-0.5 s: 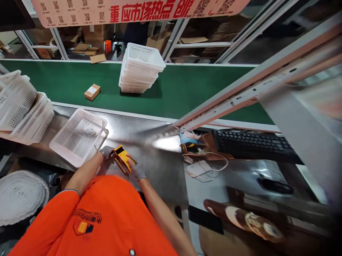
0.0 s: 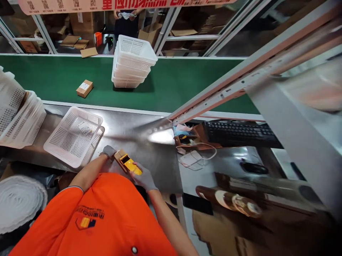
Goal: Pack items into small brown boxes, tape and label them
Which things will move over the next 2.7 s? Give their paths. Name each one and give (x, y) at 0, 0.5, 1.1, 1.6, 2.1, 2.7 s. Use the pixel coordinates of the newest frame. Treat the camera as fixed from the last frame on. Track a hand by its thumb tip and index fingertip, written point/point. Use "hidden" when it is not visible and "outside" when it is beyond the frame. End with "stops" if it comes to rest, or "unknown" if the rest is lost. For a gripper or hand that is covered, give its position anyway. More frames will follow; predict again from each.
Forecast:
small brown cardboard box: (120, 158) (121, 158) (125, 160) (133, 163) (111, 153) (114, 157)
yellow tape dispenser: (130, 165) (130, 165) (140, 169) (149, 173) (128, 160) (125, 159)
left hand: (117, 151)/(115, 154) (120, 151)/(116, 157) (119, 151)/(116, 150) (128, 171)/(142, 155) (106, 156)/(109, 148) (116, 163)/(117, 150)

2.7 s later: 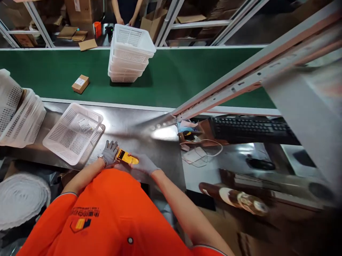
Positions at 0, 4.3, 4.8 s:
small brown cardboard box: (116, 156) hidden (114, 142)
yellow tape dispenser: (127, 158) (157, 146) (157, 146)
white shipping label: (85, 125) (138, 147) (144, 135)
right hand: (132, 166)/(128, 157) (140, 154)/(145, 157) (151, 136)/(146, 144)

